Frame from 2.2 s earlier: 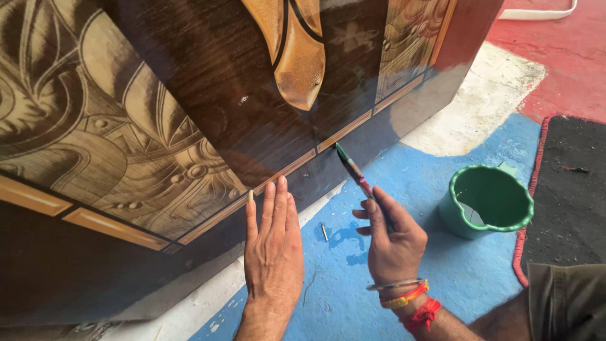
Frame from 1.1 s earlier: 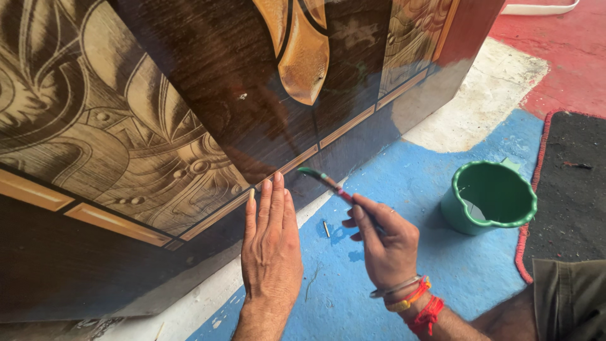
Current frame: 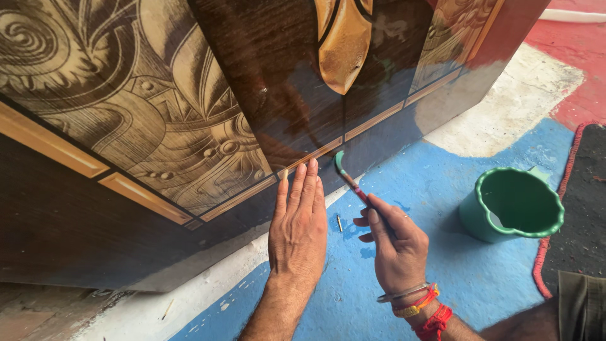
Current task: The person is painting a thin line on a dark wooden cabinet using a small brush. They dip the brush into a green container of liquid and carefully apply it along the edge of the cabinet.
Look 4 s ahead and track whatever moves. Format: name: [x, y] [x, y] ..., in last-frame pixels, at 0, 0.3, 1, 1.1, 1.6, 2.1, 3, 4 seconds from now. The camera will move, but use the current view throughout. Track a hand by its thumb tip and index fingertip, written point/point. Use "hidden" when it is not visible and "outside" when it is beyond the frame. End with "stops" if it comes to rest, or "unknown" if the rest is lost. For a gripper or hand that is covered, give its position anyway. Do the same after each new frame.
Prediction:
small paintbrush with green bristles: [360, 192] [347, 201] [387, 182] [388, 181] [350, 198] [345, 208] [380, 184] [358, 200]
left hand: [318, 210]/[316, 177] [316, 209]/[314, 176] [314, 211]/[314, 178] [314, 210]/[315, 179] [315, 210]/[314, 178] [315, 212]/[312, 180] [311, 215]/[312, 184] [311, 220]/[311, 186]
right hand: [371, 214]/[368, 197] [364, 220]/[359, 205] [393, 204]/[397, 188] [393, 206]/[398, 189] [362, 221]/[359, 204] [361, 224]/[356, 211] [385, 208]/[389, 192] [372, 217]/[367, 203]

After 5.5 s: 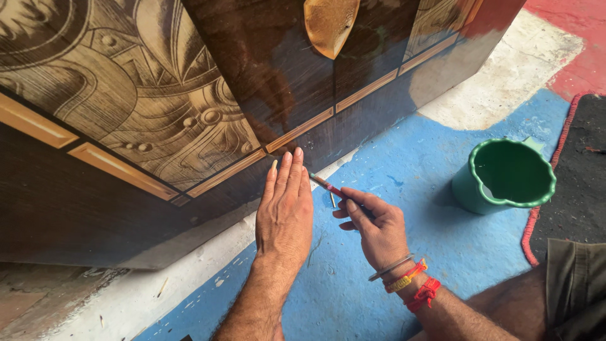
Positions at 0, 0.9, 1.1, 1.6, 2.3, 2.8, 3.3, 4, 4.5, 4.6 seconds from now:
small paintbrush with green bristles: [333, 189] [367, 171] [356, 175] [330, 194] [370, 172] [349, 180] [352, 177] [353, 181] [331, 194] [332, 194]
right hand: [349, 203]/[342, 191] [374, 189]/[375, 175] [366, 193]/[364, 179] [345, 206]/[338, 195] [379, 189]/[379, 176] [360, 198]/[356, 183] [366, 196]/[363, 181] [363, 199]/[362, 185] [349, 208]/[342, 197] [350, 208]/[343, 197]

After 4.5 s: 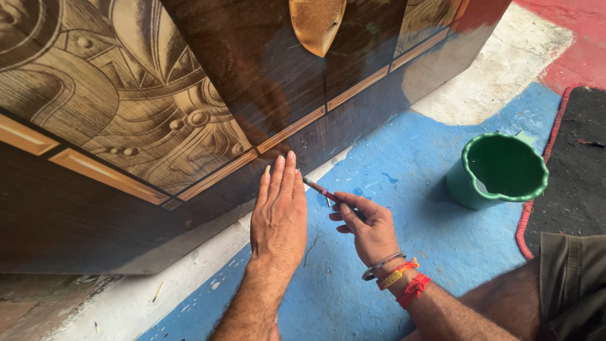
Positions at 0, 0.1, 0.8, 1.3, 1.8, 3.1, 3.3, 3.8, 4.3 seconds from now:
small paintbrush with green bristles: [325, 192] [325, 192] [362, 173] [331, 185] [346, 182] [323, 199] [338, 191] [362, 177] [344, 188]
right hand: [343, 206]/[336, 195] [343, 206]/[337, 195] [371, 190]/[371, 177] [344, 205]/[339, 189] [358, 199]/[355, 186] [339, 211]/[333, 201] [350, 204]/[345, 192] [370, 192]/[369, 179] [355, 202]/[351, 189]

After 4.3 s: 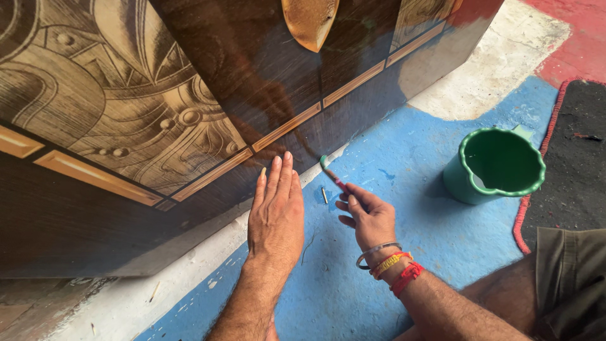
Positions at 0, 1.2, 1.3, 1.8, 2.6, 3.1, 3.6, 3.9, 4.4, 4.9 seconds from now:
small paintbrush with green bristles: [340, 184] [361, 174] [352, 176] [331, 186] [357, 166] [318, 186] [321, 184] [341, 171] [349, 159] [334, 169]
right hand: [351, 198]/[347, 185] [369, 188]/[367, 176] [362, 191]/[360, 179] [346, 197]/[341, 186] [368, 189]/[368, 172] [335, 207]/[328, 190] [339, 203]/[333, 187] [356, 190]/[354, 174] [359, 187]/[362, 167] [351, 191]/[348, 174]

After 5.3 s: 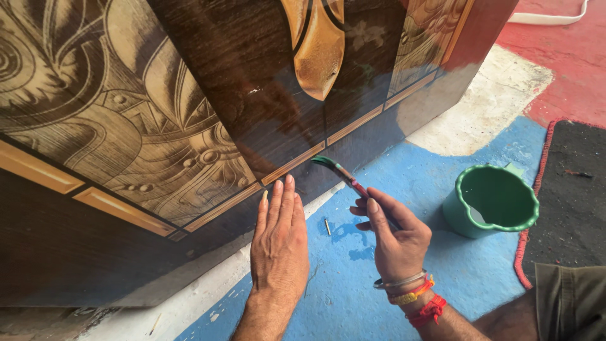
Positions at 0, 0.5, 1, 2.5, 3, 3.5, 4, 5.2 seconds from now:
small paintbrush with green bristles: [355, 184] [379, 173] [354, 185] [360, 187] [387, 162] [404, 153] [377, 163] [397, 154]
left hand: [295, 226]/[294, 194] [295, 226]/[295, 196] [303, 215]/[303, 182] [322, 203]/[317, 165] [324, 202]/[320, 165] [327, 195]/[323, 162] [328, 194]/[324, 159] [326, 200]/[324, 167]
right hand: [372, 205]/[370, 190] [390, 196]/[392, 180] [364, 206]/[366, 191] [374, 204]/[373, 192] [402, 173]/[400, 165] [417, 169]/[415, 158] [392, 183]/[391, 168] [411, 169]/[410, 159]

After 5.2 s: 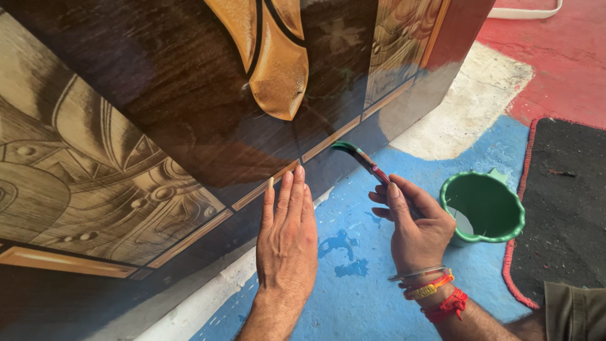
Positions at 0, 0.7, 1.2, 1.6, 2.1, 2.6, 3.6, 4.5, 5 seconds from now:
small paintbrush with green bristles: [378, 172] [353, 190] [372, 178] [377, 177] [348, 195] [354, 195] [351, 197] [361, 186] [364, 186]
right hand: [393, 188]/[391, 177] [373, 207]/[367, 195] [388, 194]/[386, 183] [391, 197]/[390, 183] [369, 212]/[363, 201] [373, 208]/[367, 199] [370, 214]/[363, 202] [378, 201]/[374, 191] [380, 207]/[376, 193]

